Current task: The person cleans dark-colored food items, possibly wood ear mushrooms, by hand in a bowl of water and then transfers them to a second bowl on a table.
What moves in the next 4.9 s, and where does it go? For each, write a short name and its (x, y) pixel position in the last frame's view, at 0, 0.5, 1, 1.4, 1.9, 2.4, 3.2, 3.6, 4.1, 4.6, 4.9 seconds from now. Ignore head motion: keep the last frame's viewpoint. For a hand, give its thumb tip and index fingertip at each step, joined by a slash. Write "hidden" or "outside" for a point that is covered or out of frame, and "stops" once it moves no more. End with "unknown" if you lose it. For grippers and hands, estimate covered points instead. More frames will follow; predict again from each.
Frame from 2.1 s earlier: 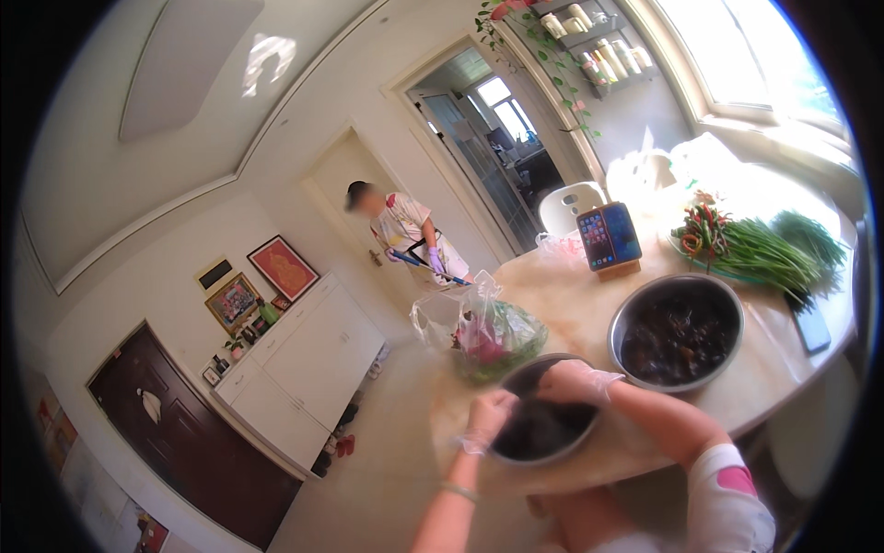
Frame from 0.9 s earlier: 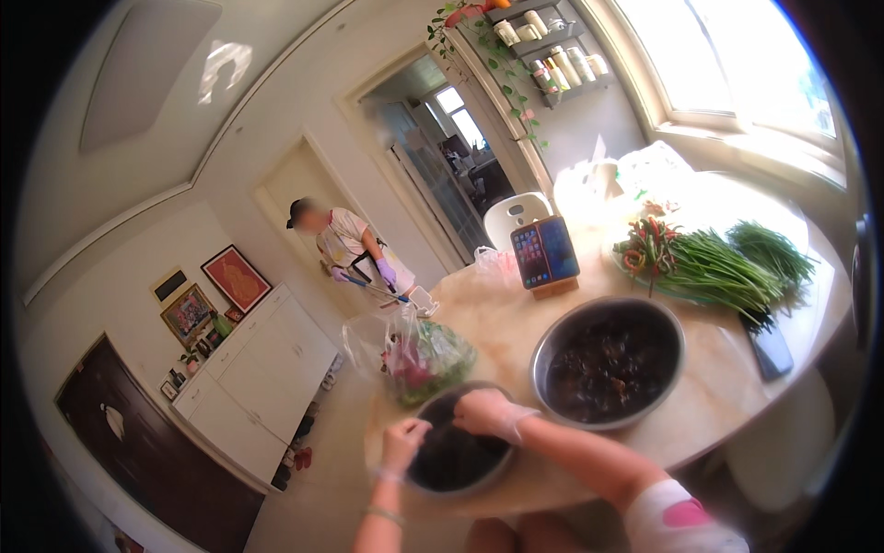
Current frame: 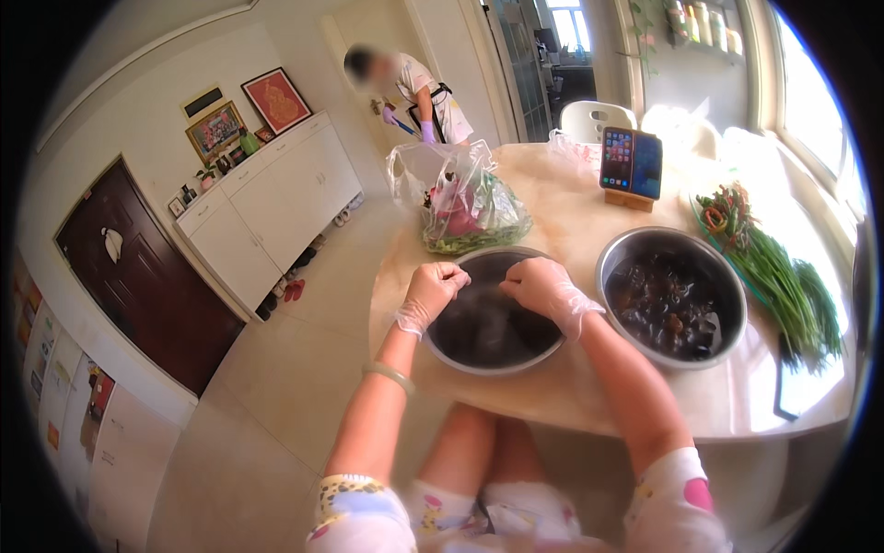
left hand: (467, 275)/(470, 283) (468, 274)/(471, 281) (472, 270)/(475, 277) (469, 276)/(472, 282) (473, 285)/(473, 288) (483, 300)/(479, 300) (507, 330)/(516, 320) (503, 326)/(513, 313) (495, 288)/(503, 291) (502, 313)/(503, 309) (503, 324)/(507, 320)
right hand: (506, 287)/(514, 286) (508, 287)/(516, 285) (514, 286)/(520, 283) (512, 289)/(520, 287) (510, 293)/(520, 292) (511, 297)/(523, 297) (522, 298)/(528, 296) (517, 297)/(523, 295) (521, 285)/(531, 286) (547, 313)/(556, 315) (517, 327)/(523, 325)

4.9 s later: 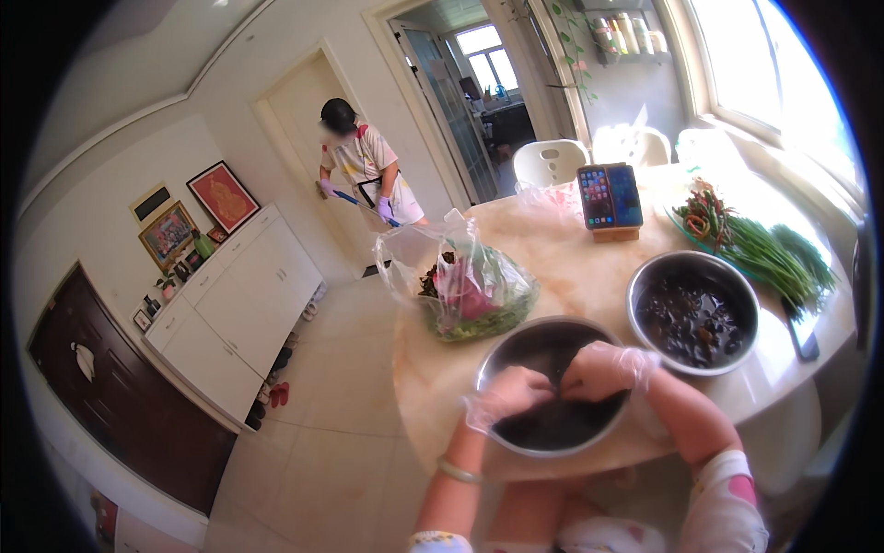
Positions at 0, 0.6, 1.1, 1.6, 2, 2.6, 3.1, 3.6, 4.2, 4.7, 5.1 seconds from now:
left hand: (547, 393)/(547, 387) (541, 391)/(543, 386) (534, 388)/(538, 380) (529, 392)/(536, 379) (525, 367)/(531, 355) (546, 397)/(547, 381) (555, 393)/(553, 380) (550, 379)/(551, 362) (553, 374)/(552, 368) stops
right hand: (568, 393)/(569, 388) (569, 414)/(555, 395) (560, 392)/(553, 384) (568, 402)/(553, 396) (560, 400)/(547, 388) (580, 398)/(561, 395) (562, 379)/(561, 370) (561, 370)/(558, 358) stops

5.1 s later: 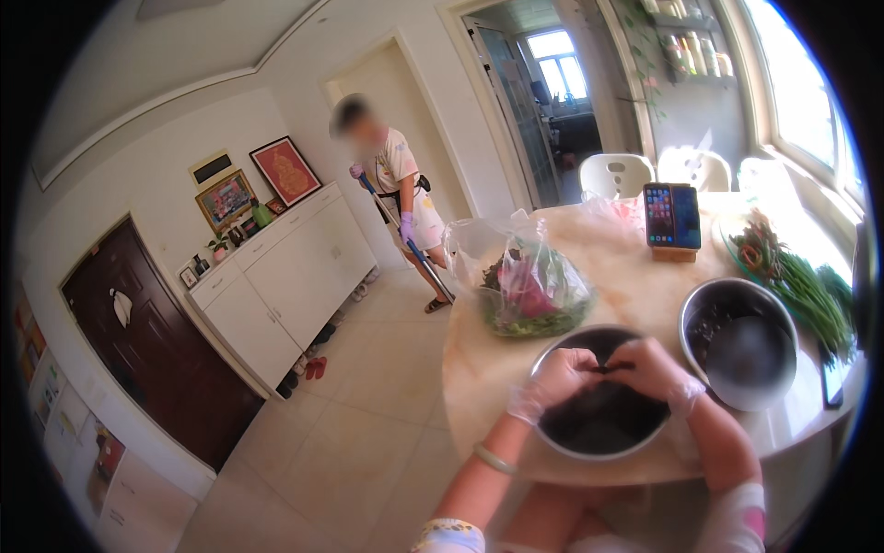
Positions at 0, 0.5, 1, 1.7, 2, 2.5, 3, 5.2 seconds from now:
left hand: (601, 377)/(597, 377) (593, 368)/(593, 368) (591, 354)/(594, 362) (587, 367)/(589, 358) (587, 371)/(590, 362) (596, 374)/(595, 364) (587, 364)/(589, 355) (610, 367)/(608, 364)

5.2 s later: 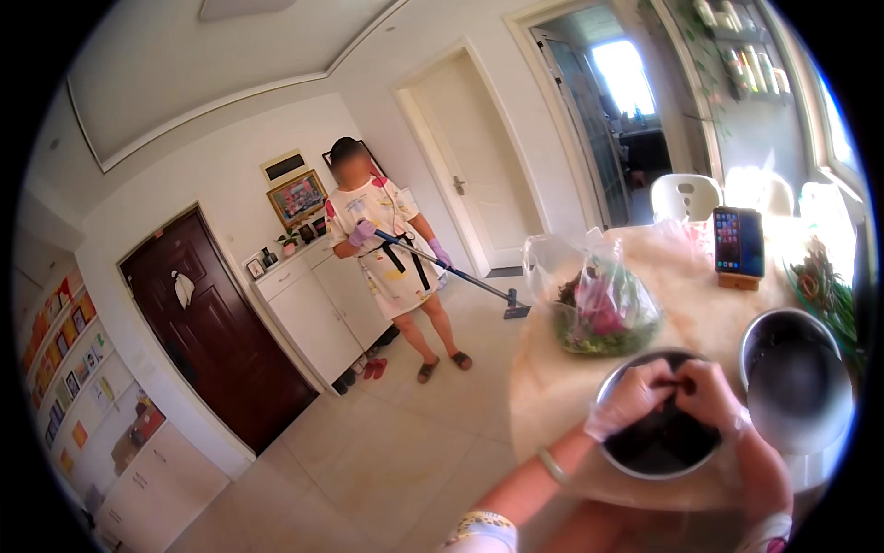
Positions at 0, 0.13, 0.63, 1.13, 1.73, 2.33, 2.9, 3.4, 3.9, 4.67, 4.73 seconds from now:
left hand: (673, 389)/(671, 386) (674, 389)/(671, 387) (670, 388)/(666, 386) (668, 387)/(664, 385) (670, 383)/(662, 387) (673, 387)/(665, 389) (661, 368)/(660, 369) (658, 373)/(665, 360) (662, 372)/(661, 368) (669, 372)/(666, 379) (668, 371)/(664, 380)
right hand: (681, 393)/(680, 381) (681, 394)/(681, 382) (685, 383)/(681, 379) (677, 390)/(679, 380) (676, 392)/(677, 384) (678, 394)/(677, 387) (677, 402)/(672, 397) (681, 395)/(670, 395) (674, 402)/(675, 397) stops

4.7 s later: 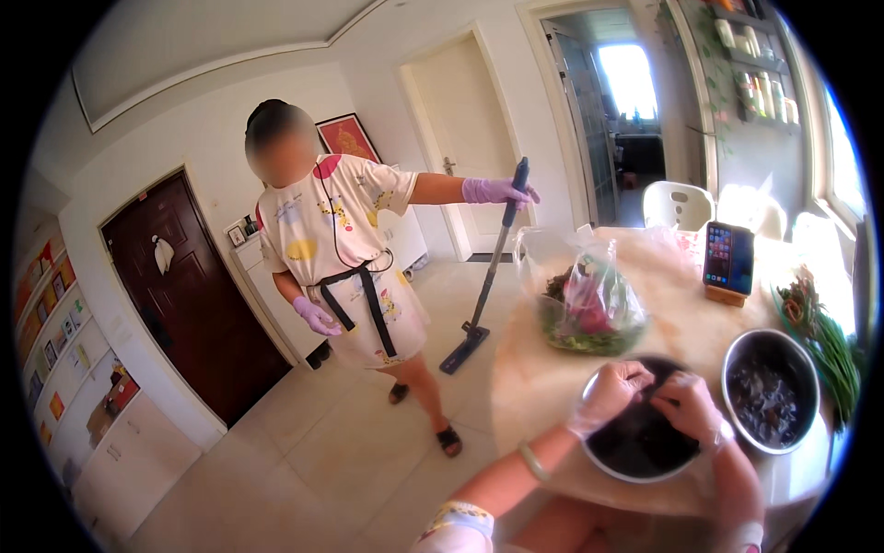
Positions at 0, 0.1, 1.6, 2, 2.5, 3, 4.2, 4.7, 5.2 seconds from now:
dark wood ear mushroom piece: (655, 397) (654, 397) (656, 387) (657, 384) (656, 383) (655, 382) (670, 388) (679, 398) (665, 396)
left hand: (652, 378)/(648, 384) (651, 377)/(647, 385) (650, 393)/(652, 387) (651, 386)/(648, 380) (652, 388)/(647, 384) (652, 385)/(647, 381) (652, 358)/(657, 347) (656, 365)/(663, 364) (678, 372)/(684, 374)
right hand: (654, 404)/(659, 398) (654, 405)/(659, 399) (656, 398)/(663, 384) (660, 397)/(665, 386) (663, 393)/(666, 389) (665, 392)/(668, 389) (668, 397)/(667, 390) (677, 409)/(677, 405) (689, 407)/(689, 407)

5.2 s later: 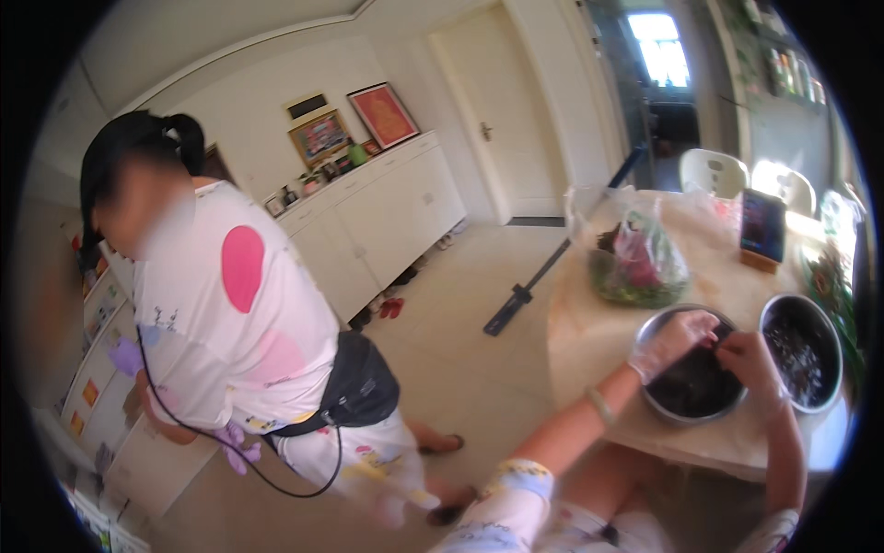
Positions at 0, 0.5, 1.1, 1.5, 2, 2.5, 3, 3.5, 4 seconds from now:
dark wood ear mushroom piece: (717, 348) (719, 344) (722, 354) (728, 366) (738, 380) (740, 389) (739, 401) (738, 402) (746, 416)
left hand: (729, 325)/(734, 329) (717, 322)/(719, 325) (717, 323)/(716, 322) (721, 345)/(725, 348) (733, 363)/(735, 364) (744, 364)/(742, 372) (741, 376)/(741, 375) (734, 377)/(733, 383) (739, 390)/(737, 398)
right hand: (738, 360)/(738, 361) (722, 351)/(722, 351) (729, 352)/(728, 354) (735, 373)/(735, 374) (742, 391)/(743, 391) (747, 400)/(748, 400) (745, 413)/(745, 412) (743, 414)/(742, 414) (750, 423)/(749, 423)

